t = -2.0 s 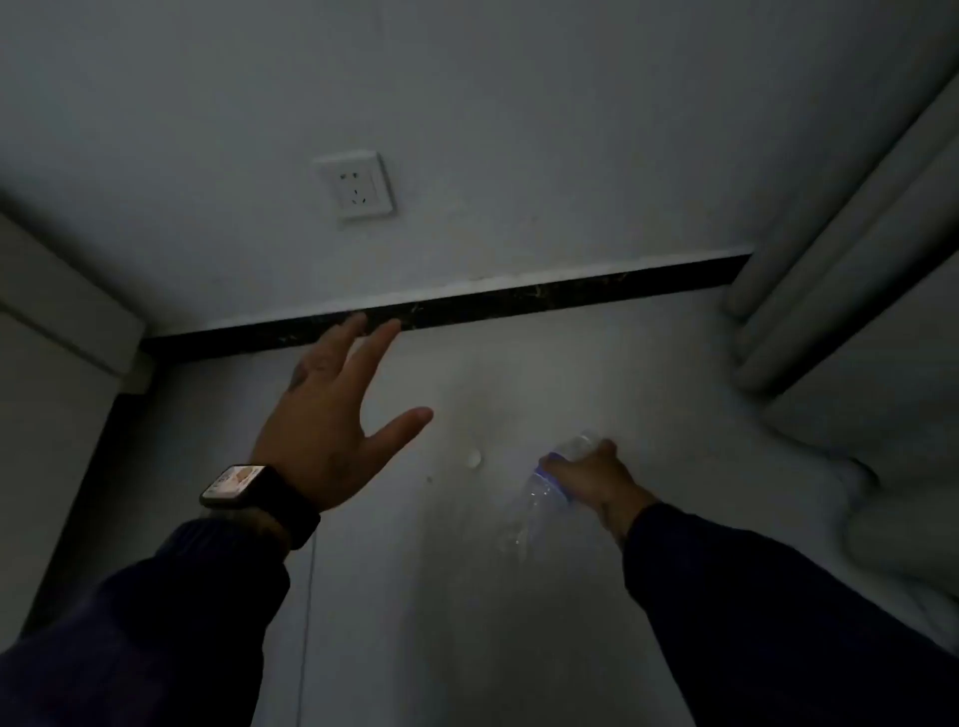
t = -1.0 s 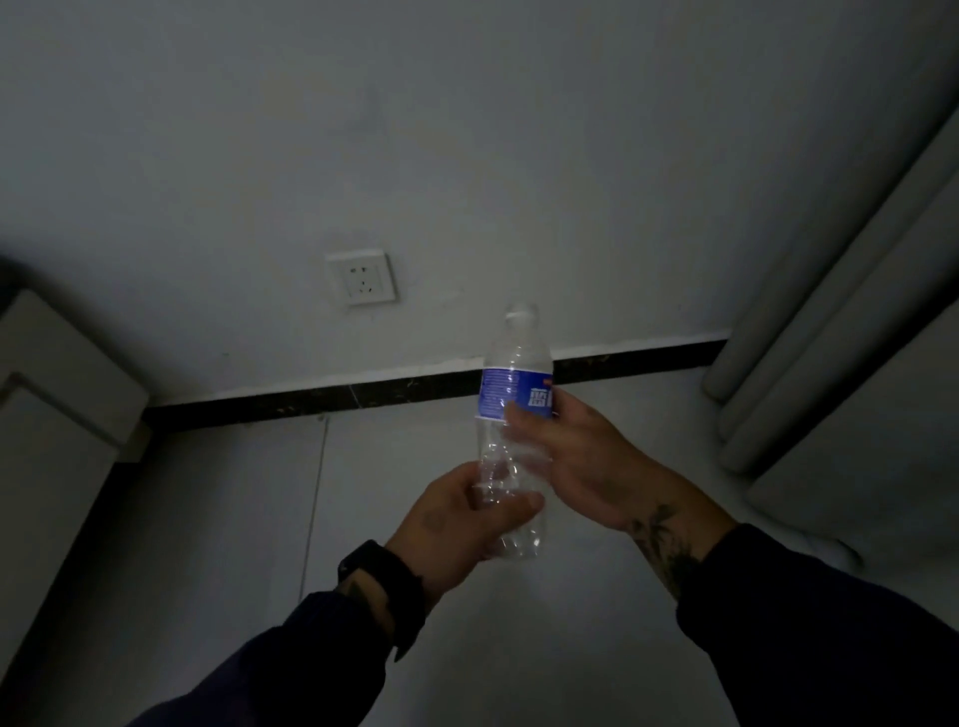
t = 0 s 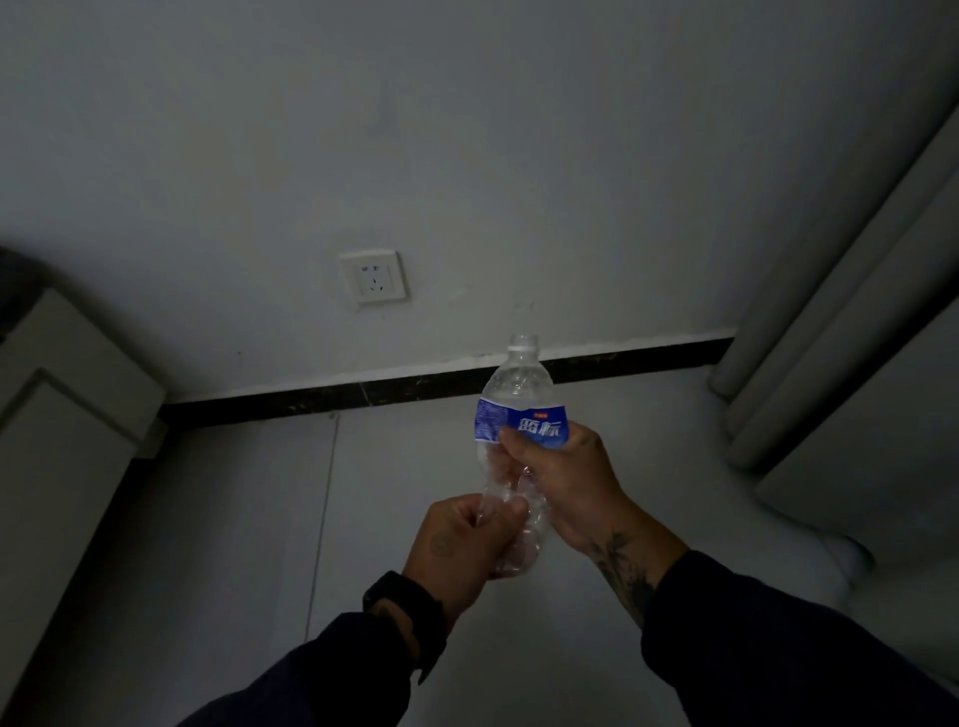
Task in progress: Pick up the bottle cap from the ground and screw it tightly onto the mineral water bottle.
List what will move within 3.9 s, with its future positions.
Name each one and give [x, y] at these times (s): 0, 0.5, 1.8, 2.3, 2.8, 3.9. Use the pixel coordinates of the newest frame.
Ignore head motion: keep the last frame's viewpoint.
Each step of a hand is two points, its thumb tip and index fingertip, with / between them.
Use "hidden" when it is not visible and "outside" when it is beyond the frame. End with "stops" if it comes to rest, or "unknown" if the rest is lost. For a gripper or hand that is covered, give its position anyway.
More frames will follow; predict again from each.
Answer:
clear plastic water bottle with blue label: [518, 457] [590, 509] [599, 463] [570, 417] [570, 414] [670, 74]
white bottle cap: [475, 531] [475, 531] [496, 390] [474, 376] [465, 384] outside
left hand: [519, 501]/[533, 528] [444, 500]/[421, 479] [502, 415]/[500, 383] [476, 395]/[480, 369] [476, 385]/[485, 379] outside
right hand: [500, 432]/[506, 428] [572, 490]/[574, 486] [580, 449]/[589, 452] [559, 421]/[579, 433] [573, 422]/[567, 407] [618, 44]/[621, 21]

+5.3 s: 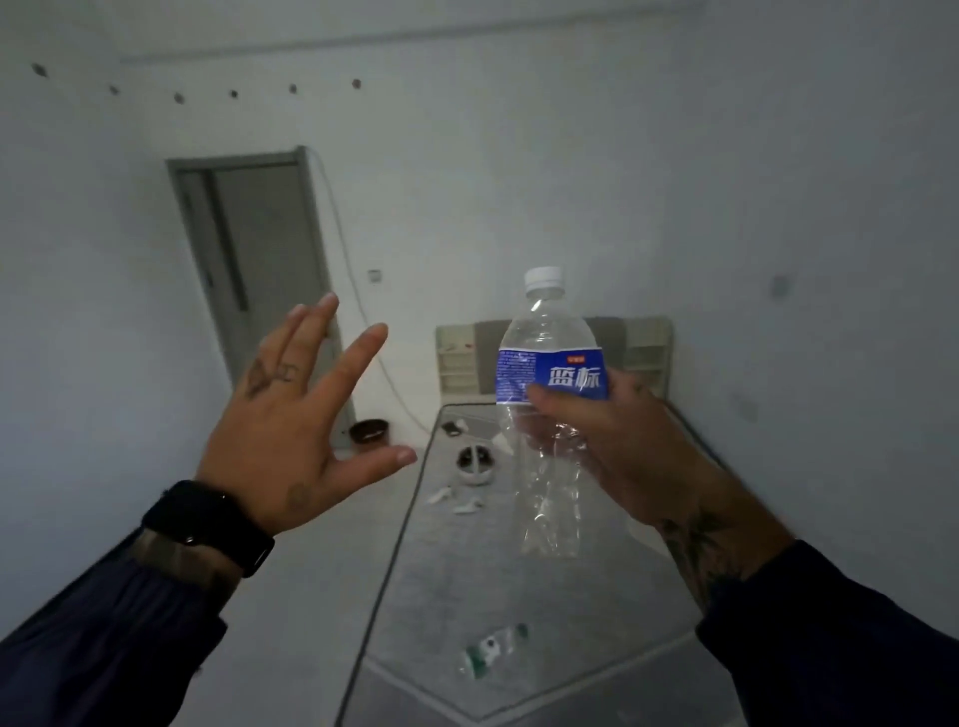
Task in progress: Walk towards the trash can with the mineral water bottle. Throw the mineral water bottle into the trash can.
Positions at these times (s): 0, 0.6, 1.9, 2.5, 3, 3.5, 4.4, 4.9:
clear plastic water bottle with blue label: [550, 417] [192, 393] [242, 311] [270, 299] [299, 279] [321, 277] [351, 315] [364, 398]
white bottle cap: [544, 277] [181, 292] [239, 268] [268, 267] [298, 254] [320, 254] [352, 299] [367, 384]
left hand: [411, 451]/[378, 322] [35, 423]/[16, 331] [171, 315]/[167, 281] [217, 301]/[215, 278] [263, 287]/[260, 268] [290, 280]/[287, 265] [329, 314]/[328, 303] [346, 390]/[345, 379]
right hand: [533, 392]/[530, 380] [173, 377]/[188, 371] [233, 304]/[243, 301] [264, 293]/[270, 291] [296, 274]/[298, 273] [317, 271]/[322, 271] [349, 313]/[350, 312] [363, 396]/[365, 395]

